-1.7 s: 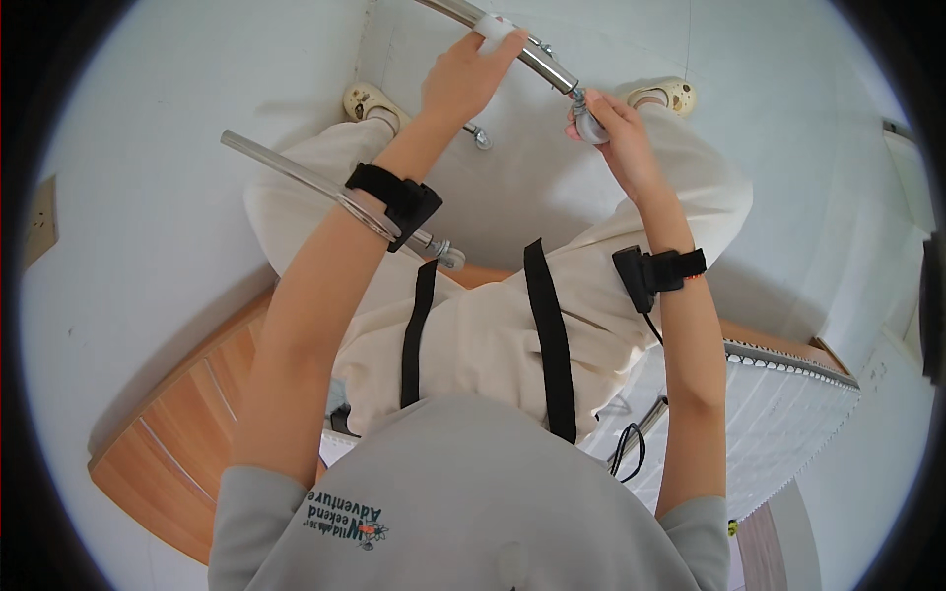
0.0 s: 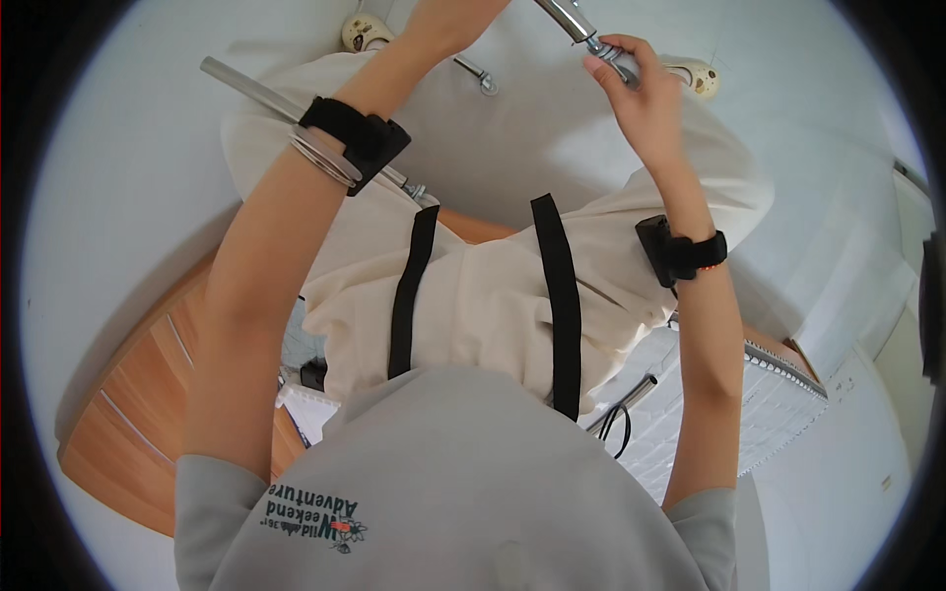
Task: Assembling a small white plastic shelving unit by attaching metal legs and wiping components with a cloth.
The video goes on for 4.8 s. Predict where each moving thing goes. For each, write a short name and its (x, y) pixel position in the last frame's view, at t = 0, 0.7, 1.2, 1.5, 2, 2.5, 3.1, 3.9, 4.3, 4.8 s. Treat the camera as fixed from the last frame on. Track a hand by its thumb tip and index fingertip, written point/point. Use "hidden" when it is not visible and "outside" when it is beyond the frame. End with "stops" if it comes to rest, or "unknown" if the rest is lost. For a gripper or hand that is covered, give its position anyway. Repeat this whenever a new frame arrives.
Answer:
white plastic shelf with metal legs: (424, 59) (420, 65) (419, 64) (416, 65) (419, 61) (421, 56) (421, 54) (406, 55) stops
swivel caster wheel: (619, 65) (609, 73) (595, 71) (594, 65) (599, 66) (594, 69) (585, 49) (573, 44) (575, 69) (577, 45)
right hand: (590, 64)/(610, 46) (602, 50)/(581, 50) (573, 81)/(595, 54) (577, 73)/(594, 51) (580, 73)/(594, 52) (580, 71)/(587, 56) (574, 54)/(567, 49) (549, 43)/(575, 33) (573, 31)/(551, 45) (553, 50)/(585, 37)

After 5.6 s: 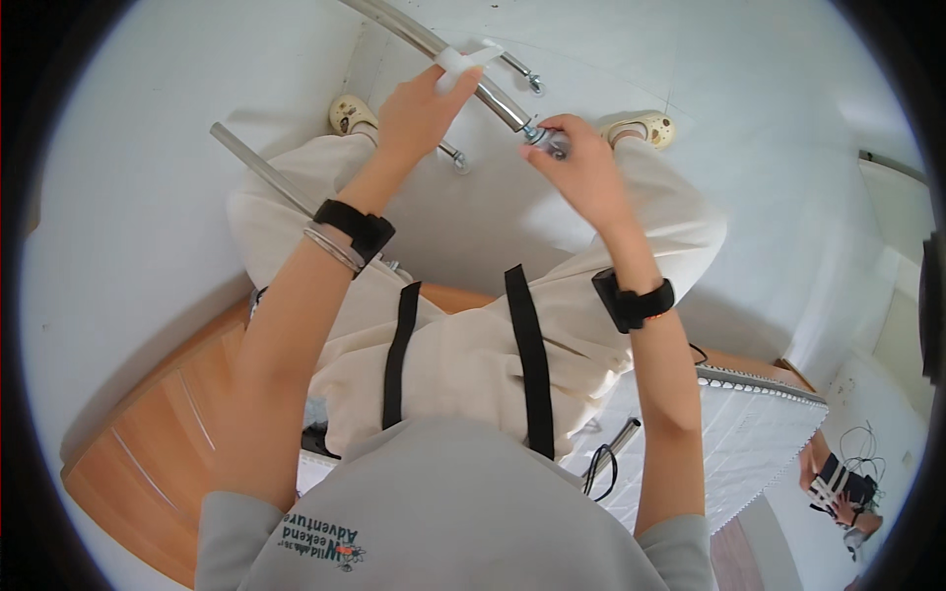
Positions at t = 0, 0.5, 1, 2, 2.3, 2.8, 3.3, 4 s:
white plastic shelf with metal legs: (406, 145) (412, 146) (409, 148) (401, 143) (403, 147) (409, 145) (407, 140) (428, 148)
swivel caster wheel: (548, 142) (540, 142) (539, 140) (536, 128) (538, 149) (553, 136) (549, 143) (566, 158)
left hand: (477, 75)/(458, 68) (481, 74)/(462, 70) (480, 75)/(460, 72) (473, 68)/(449, 71) (476, 68)/(449, 67) (490, 69)/(464, 67) (484, 68)/(456, 59) (522, 85)/(498, 78)
right hand: (527, 156)/(546, 132) (528, 150)/(542, 130) (523, 149)/(532, 135) (523, 137)/(535, 121) (539, 120)/(519, 137) (531, 135)/(552, 121) (539, 113)/(533, 120) (547, 161)/(574, 145)

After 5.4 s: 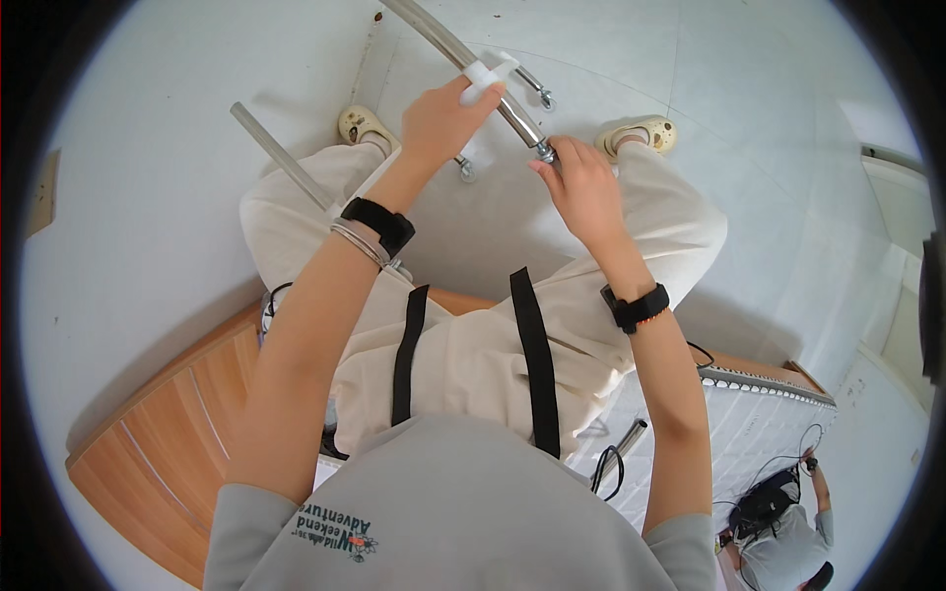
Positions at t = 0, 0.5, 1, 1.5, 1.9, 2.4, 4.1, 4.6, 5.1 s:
white plastic shelf with metal legs: (423, 154) (405, 155) (404, 158) (405, 161) (413, 160) (414, 159) (435, 151) (428, 146) (426, 140)
swivel caster wheel: (550, 155) (528, 163) (530, 155) (545, 157) (543, 160) (553, 152) hidden hidden hidden
left hand: (502, 90)/(485, 87) (471, 85)/(454, 81) (471, 83)/(454, 80) (474, 87)/(457, 81) (491, 91)/(474, 87) (492, 91)/(476, 87) (484, 57)/(465, 52) (436, 9)/(436, 35) (442, 17)/(424, 41)
right hand: (535, 164)/(555, 146) (532, 135)/(517, 146) (523, 139)/(531, 152) (538, 131)/(523, 155) (527, 162)/(547, 146) (531, 152)/(543, 141) (494, 154)/(525, 141) (484, 139)/(501, 148) (483, 143)/(494, 153)

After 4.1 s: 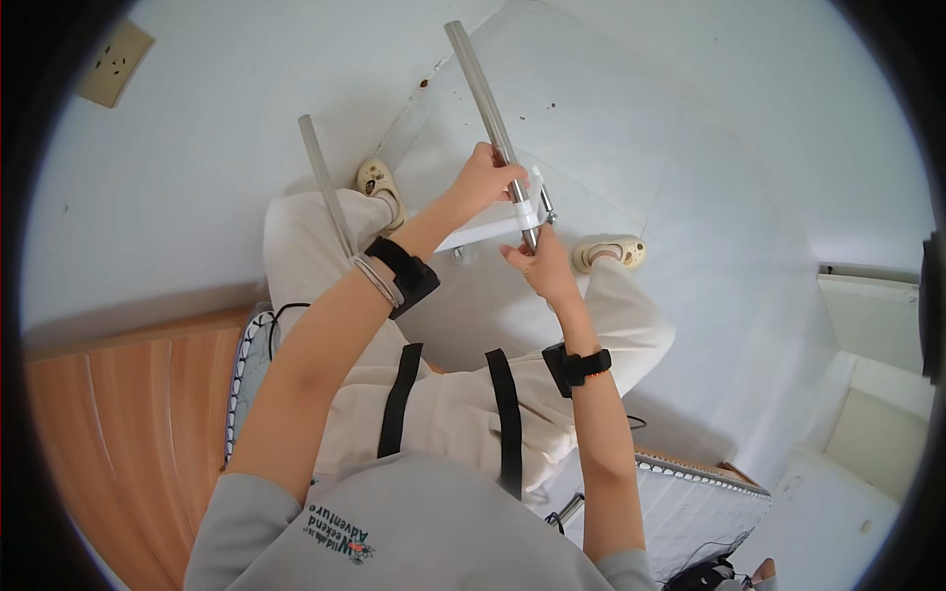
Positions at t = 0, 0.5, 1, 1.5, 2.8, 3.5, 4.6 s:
white plastic shelf with metal legs: (461, 232) (458, 227) (458, 222) (452, 223) (467, 218) (500, 171) (504, 172)
left hand: (524, 169)/(509, 158) (504, 117)/(495, 138) (505, 125)/(485, 140) (497, 120)/(489, 138) (341, 173)/(326, 166) (405, 189)/(392, 172) (502, 263)/(484, 252)
right hand: (506, 248)/(531, 242) (501, 234)/(510, 244) (498, 236)/(502, 246) (499, 225)/(511, 233) (556, 223)/(561, 234) (553, 235)/(561, 233) (523, 293)/(523, 271)

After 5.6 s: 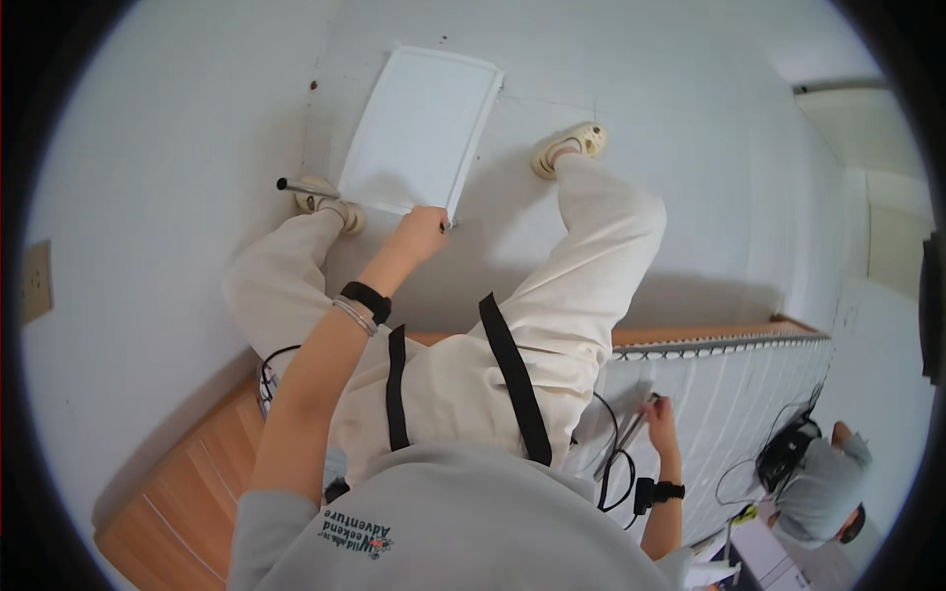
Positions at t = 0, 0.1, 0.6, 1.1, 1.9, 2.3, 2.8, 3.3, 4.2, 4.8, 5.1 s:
silver metal tube: (627, 436) (676, 381) (597, 111) (510, 55) (522, 89) (550, 80) (553, 98) (490, 136) (481, 165) (495, 191) (500, 198)
left hand: (441, 234)/(441, 218) (436, 236)/(437, 223) (420, 267)/(424, 261) (375, 275)/(384, 261) (313, 240)/(321, 223) (275, 201)/(282, 186) (244, 199)/(250, 185) (248, 195)/(254, 182) (502, 191)/(500, 173) (523, 192)/(505, 186) (528, 191)/(509, 194)
right hand: (645, 406)/(651, 404) (707, 357)/(709, 352) (595, 83)/(606, 69) (534, 50)/(539, 45) (534, 87)/(541, 79) (584, 81)/(587, 76) (603, 127)/(605, 119) (531, 157)/(532, 147) (498, 190)/(498, 171) (491, 184)/(495, 195) (493, 191)/(492, 198)

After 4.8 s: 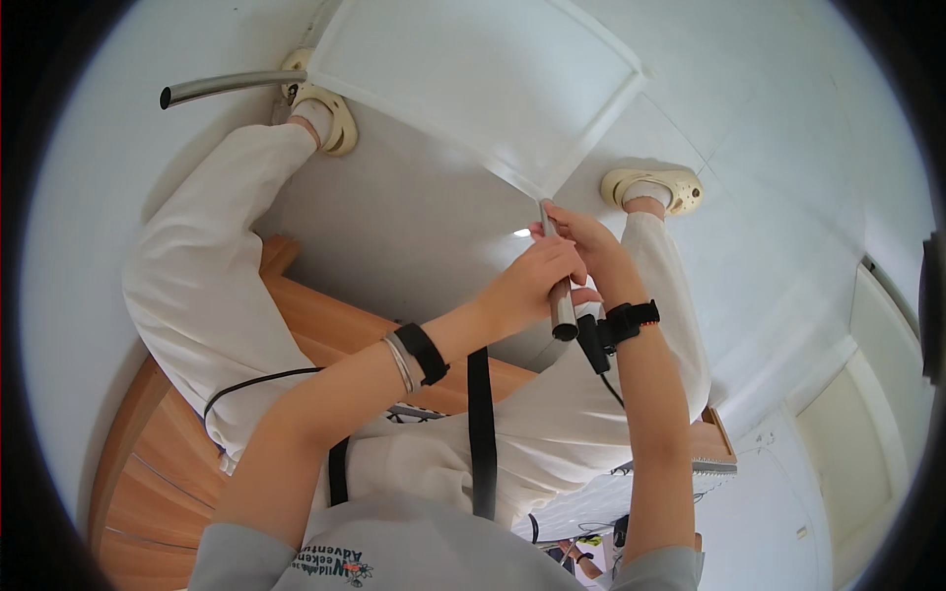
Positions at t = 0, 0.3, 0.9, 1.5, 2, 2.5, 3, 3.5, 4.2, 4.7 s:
white plastic shelf with metal legs: (480, 81) (480, 81) (498, 82) (509, 82) (507, 72) (499, 51) stops
silver metal tube: (556, 269) (557, 280) (560, 281) (576, 268) (594, 250) (574, 244) stops
left hand: (589, 297)/(575, 281) (597, 306)/(573, 302) (582, 311)/(571, 304) (596, 303)/(600, 294) (599, 288)/(606, 276) (434, 343)/(439, 299) (179, 426)/(177, 403) (131, 450)/(127, 434) (148, 433)/(146, 418) (186, 440)/(179, 420)
right hand: (550, 207)/(544, 219) (544, 207)/(538, 215) (536, 214)/(527, 223) (546, 195)/(542, 208) (565, 204)/(554, 202) (721, 391)/(716, 369) (546, 479)/(549, 478) (493, 452)/(494, 449) (528, 476)/(516, 476) (620, 503)/(607, 500)

